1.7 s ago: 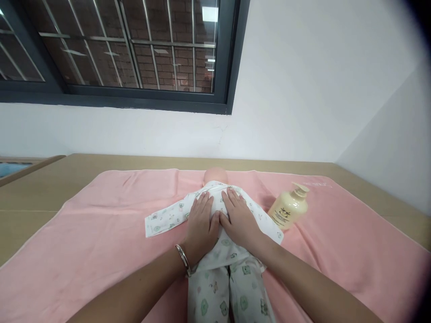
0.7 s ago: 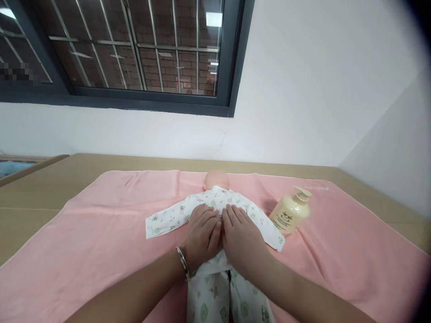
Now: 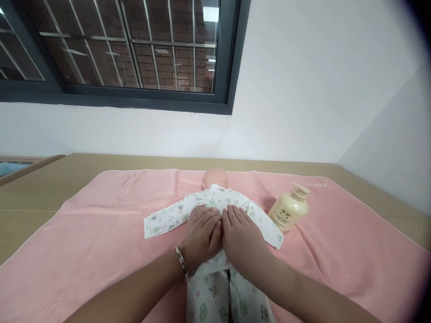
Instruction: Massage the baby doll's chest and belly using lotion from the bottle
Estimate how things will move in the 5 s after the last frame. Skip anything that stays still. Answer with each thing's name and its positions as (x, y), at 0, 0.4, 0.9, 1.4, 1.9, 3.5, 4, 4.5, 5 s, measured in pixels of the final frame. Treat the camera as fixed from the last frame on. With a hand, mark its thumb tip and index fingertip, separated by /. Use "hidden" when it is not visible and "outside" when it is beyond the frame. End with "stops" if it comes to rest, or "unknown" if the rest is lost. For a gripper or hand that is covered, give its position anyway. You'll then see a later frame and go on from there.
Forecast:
left hand: (217, 224)/(224, 218) (215, 215)/(215, 199) (216, 216)/(216, 200) (217, 215)/(214, 200) (214, 217)/(210, 195) (266, 168)/(280, 172) (220, 193)/(263, 203) (241, 256)/(249, 219) (204, 200)/(207, 187)
right hand: (226, 232)/(221, 211) (222, 209)/(223, 192) (222, 209)/(222, 194) (225, 207)/(223, 192) (220, 212)/(216, 193) (298, 194)/(290, 178) (209, 277)/(208, 217) (216, 300)/(213, 233) (217, 228)/(201, 218)

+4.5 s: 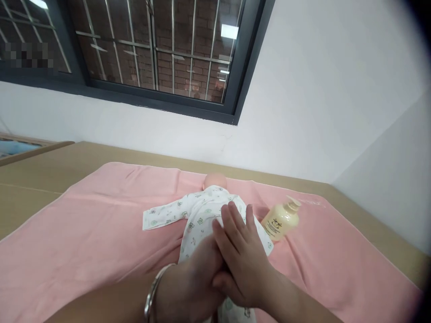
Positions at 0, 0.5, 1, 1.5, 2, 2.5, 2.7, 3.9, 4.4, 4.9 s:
left hand: (234, 246)/(243, 220) (204, 199)/(208, 188) (208, 211)/(211, 196) (211, 214)/(214, 198) (212, 216)/(210, 201) (213, 217)/(215, 202) (214, 222)/(219, 213) (214, 218)/(213, 204) (219, 225)/(221, 206) (215, 221)/(215, 204)
right hand: (208, 283)/(212, 225) (214, 226)/(200, 215) (209, 229)/(206, 207) (206, 231)/(200, 209) (221, 216)/(221, 202) (218, 212)/(221, 195) (220, 228)/(219, 210) (220, 218)/(222, 199) (221, 225)/(220, 202) (220, 213)/(221, 198)

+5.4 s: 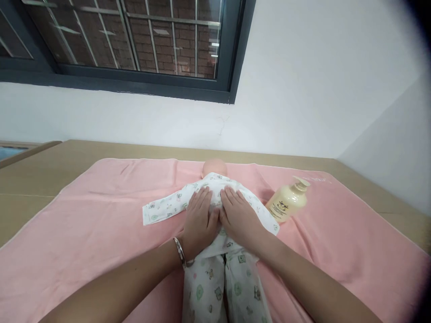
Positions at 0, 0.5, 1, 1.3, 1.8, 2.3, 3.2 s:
left hand: (215, 209)/(215, 192) (218, 217)/(224, 209) (217, 207)/(213, 190) (218, 207)/(218, 190) (213, 208)/(211, 190) (214, 211)/(214, 197) (216, 212)/(216, 191)
right hand: (223, 207)/(221, 191) (224, 223)/(219, 205) (222, 203)/(220, 186) (223, 203)/(218, 185) (222, 202)/(218, 187) (222, 208)/(219, 193) (225, 196)/(226, 178)

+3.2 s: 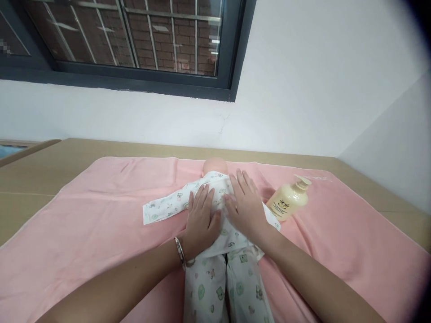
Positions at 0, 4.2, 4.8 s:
yellow lotion pump bottle: (288, 199) (288, 199) (297, 201)
left hand: (217, 211)/(216, 190) (228, 195)/(227, 182) (273, 154)/(283, 158)

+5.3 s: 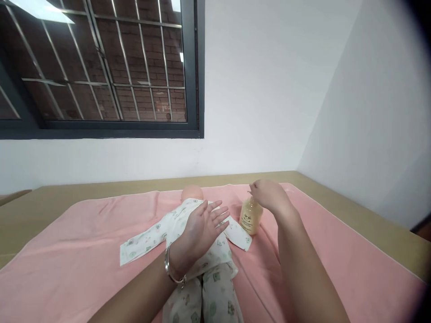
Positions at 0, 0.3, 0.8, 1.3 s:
yellow lotion pump bottle: (251, 214) (247, 217) (229, 220) (229, 220)
left hand: (210, 201)/(221, 203) (190, 206)/(202, 206) (165, 200)/(181, 194) (190, 234)/(216, 223)
right hand: (255, 188)/(256, 198) (252, 192)/(252, 201) (161, 295)/(153, 254) (176, 308)/(180, 229)

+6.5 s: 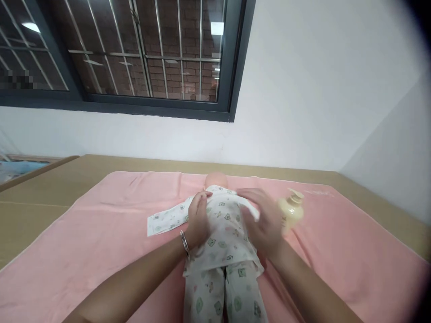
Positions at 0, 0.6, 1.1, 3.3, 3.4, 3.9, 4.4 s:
left hand: (204, 194)/(212, 195) (204, 203)/(209, 196) (210, 208)/(215, 200) (217, 210)/(220, 194) (217, 210)/(220, 194) (209, 205)/(211, 196) (217, 216)/(217, 198)

